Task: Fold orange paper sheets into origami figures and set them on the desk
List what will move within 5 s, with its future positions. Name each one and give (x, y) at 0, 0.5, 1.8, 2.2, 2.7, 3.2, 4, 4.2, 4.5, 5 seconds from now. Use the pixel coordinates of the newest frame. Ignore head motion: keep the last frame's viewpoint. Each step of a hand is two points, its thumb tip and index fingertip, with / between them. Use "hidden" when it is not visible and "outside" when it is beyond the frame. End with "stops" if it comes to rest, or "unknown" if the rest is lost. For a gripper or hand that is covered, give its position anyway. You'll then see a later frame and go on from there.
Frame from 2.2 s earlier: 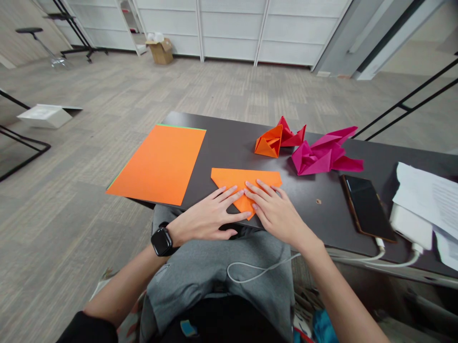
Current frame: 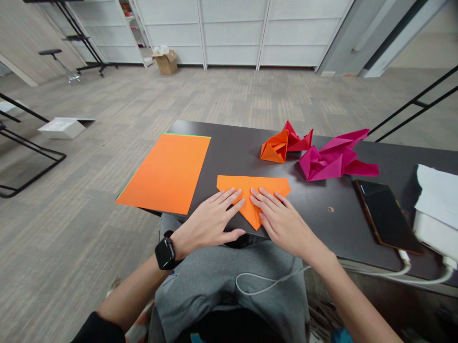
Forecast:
left hand: (241, 233)/(245, 202) (223, 210)/(223, 188) (233, 193)/(224, 175) (230, 193)/(224, 177) (230, 194)/(222, 181) (224, 191)/(215, 177) (222, 179)/(221, 172) (220, 180)/(219, 174) (219, 182)/(220, 178) (219, 179)/(221, 179)
right hand: (262, 215)/(248, 199) (260, 215)/(248, 199) (273, 199)/(277, 180) (274, 200)/(278, 186) (272, 200)/(279, 183) (270, 201)/(272, 184) (276, 198)/(273, 185) (274, 194)/(270, 184) (273, 193)/(270, 185) (280, 191)/(277, 189)

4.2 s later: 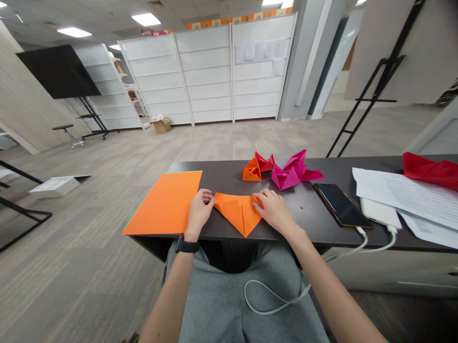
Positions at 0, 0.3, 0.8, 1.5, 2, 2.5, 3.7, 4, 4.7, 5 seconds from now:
left hand: (214, 199)/(212, 195) (213, 202)/(214, 198) (212, 198)/(214, 199) (228, 210)/(232, 211) (238, 222)/(242, 218) (242, 229)/(247, 220) (234, 226)/(239, 207) (227, 217)/(229, 201) (238, 227)/(245, 217) (239, 227)/(243, 215)
right hand: (257, 203)/(253, 197) (256, 203)/(253, 198) (261, 200)/(259, 200) (258, 198)/(256, 196) (258, 200)/(254, 198) (247, 222)/(237, 210) (244, 241)/(234, 230) (244, 242)/(234, 230) (253, 206)/(246, 198) (251, 211)/(245, 203)

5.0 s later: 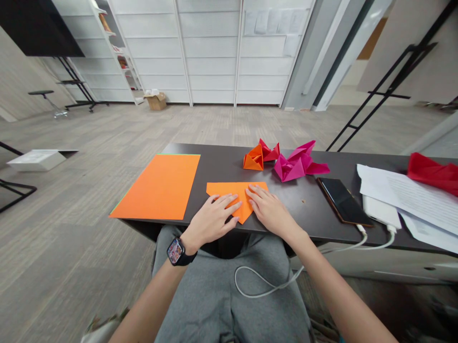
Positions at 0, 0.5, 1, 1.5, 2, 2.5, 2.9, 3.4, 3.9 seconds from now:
left hand: (238, 218)/(243, 205) (238, 219)/(243, 205) (239, 220)/(244, 203) (240, 221)/(242, 204) (238, 234)/(245, 221) (238, 240)/(245, 222) (235, 238)/(243, 223) (221, 211)/(226, 199) (234, 202)/(237, 201)
right hand: (252, 201)/(245, 193) (254, 205)/(241, 199) (254, 206)/(239, 200) (253, 206)/(238, 197) (252, 206)/(238, 197) (260, 232)/(238, 222) (258, 236)/(237, 225) (257, 240)/(237, 224) (251, 221)/(239, 220)

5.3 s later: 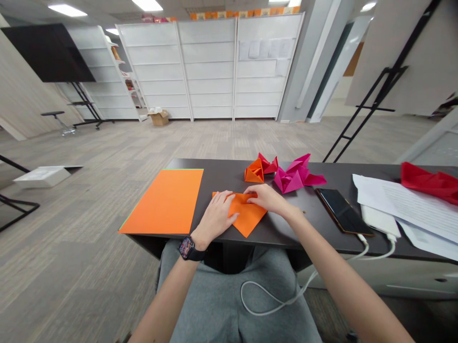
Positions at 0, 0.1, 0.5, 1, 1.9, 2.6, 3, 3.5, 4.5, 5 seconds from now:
left hand: (236, 212)/(236, 197) (235, 209)/(236, 193) (230, 199)/(233, 201) (234, 208)/(234, 197) (242, 225)/(248, 217) (243, 226)/(245, 221) (242, 225)/(241, 212) stops
right hand: (249, 199)/(243, 198) (249, 196)/(242, 198) (250, 195)/(244, 197) (251, 210)/(244, 204) (252, 210)/(241, 207) (255, 212)/(243, 211) (255, 211)/(244, 212) (256, 220)/(246, 215) (255, 222)/(247, 218) (249, 227)/(239, 210)

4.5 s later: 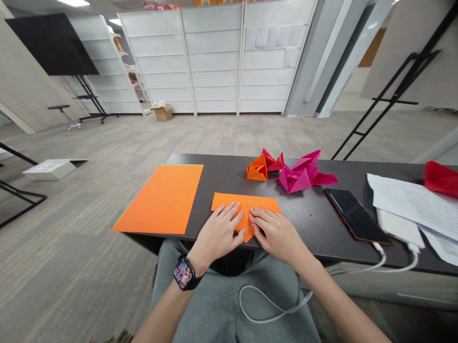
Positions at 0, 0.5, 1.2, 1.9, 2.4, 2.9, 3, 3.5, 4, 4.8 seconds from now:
partly folded orange paper: (245, 212) (245, 212) (245, 213) (246, 213) (243, 213) (244, 214) (244, 213) (245, 213) (244, 214) (246, 225)
left hand: (243, 230)/(244, 214) (244, 229)/(245, 211) (244, 229)/(243, 211) (249, 224)/(250, 207) (236, 224)/(236, 208) (228, 219)/(221, 203) (241, 225)/(240, 206) (242, 227)/(241, 209) (242, 228)/(242, 209) (222, 243)/(228, 222)
right hand: (256, 225)/(248, 220) (249, 230)/(239, 211) (249, 229)/(240, 213) (248, 228)/(241, 209) (248, 229)/(241, 212) (248, 229)/(241, 212) (249, 229)/(242, 211) (262, 228)/(264, 210) (278, 226)/(269, 209) (278, 251)/(273, 226)

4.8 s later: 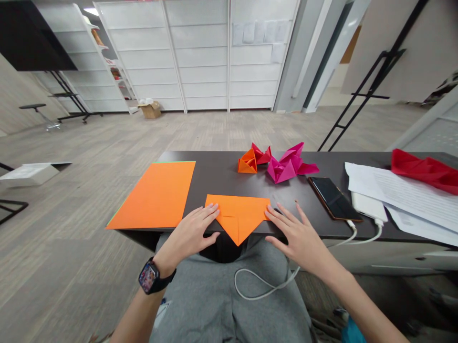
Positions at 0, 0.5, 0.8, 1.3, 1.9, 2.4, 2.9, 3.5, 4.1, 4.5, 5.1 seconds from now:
partly folded orange paper: (238, 214) (239, 227) (240, 228) (242, 230) (240, 206) (241, 205) (241, 209) (241, 212) (239, 206) (239, 203) (238, 202)
left hand: (216, 232)/(221, 212) (211, 236)/(222, 226) (208, 237)/(218, 229) (203, 232)/(210, 230) (217, 204)/(211, 194) (224, 217)/(233, 210) (227, 229)/(230, 214) (216, 225)/(221, 226) (211, 211)/(211, 209) (215, 226)/(221, 212) (212, 211)/(213, 207)
right hand: (267, 235)/(262, 214) (273, 237)/(266, 222) (272, 236)/(265, 225) (282, 236)/(274, 233) (265, 200)/(265, 194) (273, 212)/(259, 204) (264, 233)/(260, 208) (272, 228)/(266, 220) (271, 209)/(266, 205) (271, 211)/(264, 210) (270, 210)/(266, 210)

